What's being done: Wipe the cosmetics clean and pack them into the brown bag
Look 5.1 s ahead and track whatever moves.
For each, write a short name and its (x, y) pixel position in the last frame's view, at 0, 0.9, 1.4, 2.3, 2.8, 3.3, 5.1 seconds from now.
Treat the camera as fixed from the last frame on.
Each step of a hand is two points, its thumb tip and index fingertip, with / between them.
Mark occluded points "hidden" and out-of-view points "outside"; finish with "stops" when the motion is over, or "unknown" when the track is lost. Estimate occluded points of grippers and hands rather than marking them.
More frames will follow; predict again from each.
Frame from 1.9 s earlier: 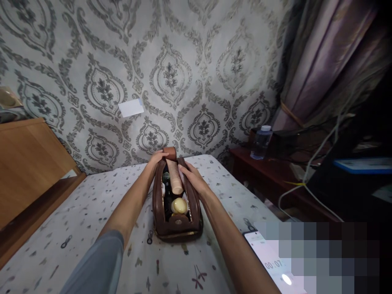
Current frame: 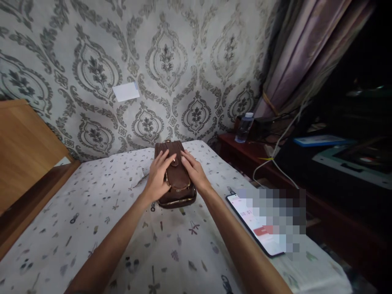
left hand: (175, 174)/(177, 154) (157, 158)/(156, 147) (161, 146)/(165, 148) (162, 139)/(161, 143) unknown
right hand: (180, 156)/(177, 151) (181, 172)/(180, 160) (178, 175)/(179, 162) (160, 167)/(169, 152) (160, 167)/(167, 152) stops

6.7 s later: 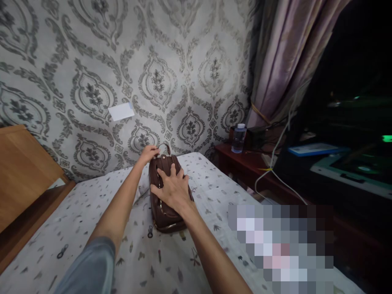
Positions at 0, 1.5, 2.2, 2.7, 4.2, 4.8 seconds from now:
left hand: (162, 151)/(159, 154) (154, 156)/(153, 159) (171, 155)/(168, 155) stops
right hand: (152, 186)/(159, 169) (152, 186)/(157, 171) (152, 195)/(159, 175) (152, 194)/(159, 176) (157, 195)/(173, 178) (161, 188)/(178, 171)

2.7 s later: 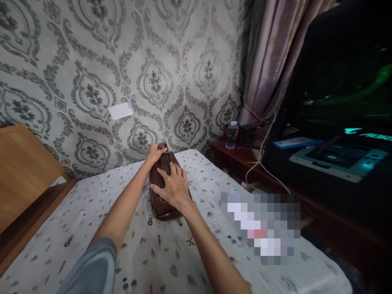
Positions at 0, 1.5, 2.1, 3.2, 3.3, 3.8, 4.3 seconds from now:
left hand: (166, 149)/(164, 151) (167, 150)/(164, 152) (168, 151)/(164, 152) (173, 207)/(180, 184) (170, 200)/(179, 185) (164, 183)/(173, 175) (162, 186)/(175, 178)
right hand: (152, 185)/(158, 169) (156, 185)/(171, 171) (160, 179)/(175, 165) (176, 168)/(172, 165) (176, 168)/(173, 166) (175, 169)/(173, 169) (176, 171)/(170, 169)

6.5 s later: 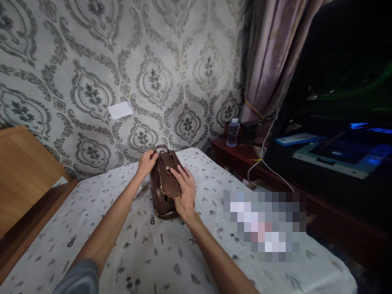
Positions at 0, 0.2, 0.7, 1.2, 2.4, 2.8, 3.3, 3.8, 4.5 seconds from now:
left hand: (158, 153)/(158, 158) (167, 154)/(166, 150) (172, 149)/(167, 154) (162, 154)/(161, 155) (169, 158)/(170, 157) (174, 153)/(171, 160) (167, 159)/(163, 159) (157, 161)/(154, 163) (176, 164)/(177, 164)
right hand: (169, 182)/(170, 168) (170, 183)/(170, 169) (169, 183)/(170, 169) (171, 182)/(171, 168) (171, 186)/(170, 171) (172, 185)/(170, 173) (173, 185)/(170, 174) (178, 184)/(172, 178) (178, 193)/(171, 183)

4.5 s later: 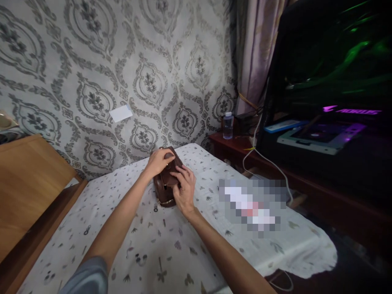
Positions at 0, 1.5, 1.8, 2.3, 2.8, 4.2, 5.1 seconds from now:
left hand: (173, 157)/(174, 157) (158, 166)/(154, 171) (159, 168)/(155, 172) (174, 165)/(175, 163) (174, 166)/(173, 170) (159, 169)/(155, 175) (174, 165)/(174, 167)
right hand: (176, 182)/(169, 174) (179, 183)/(169, 176) (178, 181)/(175, 169) (179, 179)/(179, 171) (179, 179)/(179, 171) (175, 180)/(177, 184) (179, 181)/(175, 185)

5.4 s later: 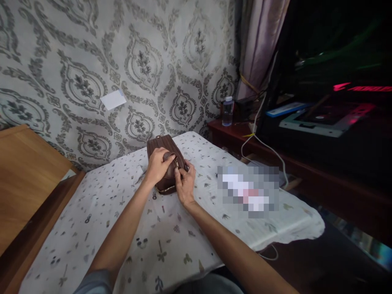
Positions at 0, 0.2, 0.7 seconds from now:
left hand: (172, 155)/(172, 158) (174, 158)/(174, 161) (164, 159)/(166, 159)

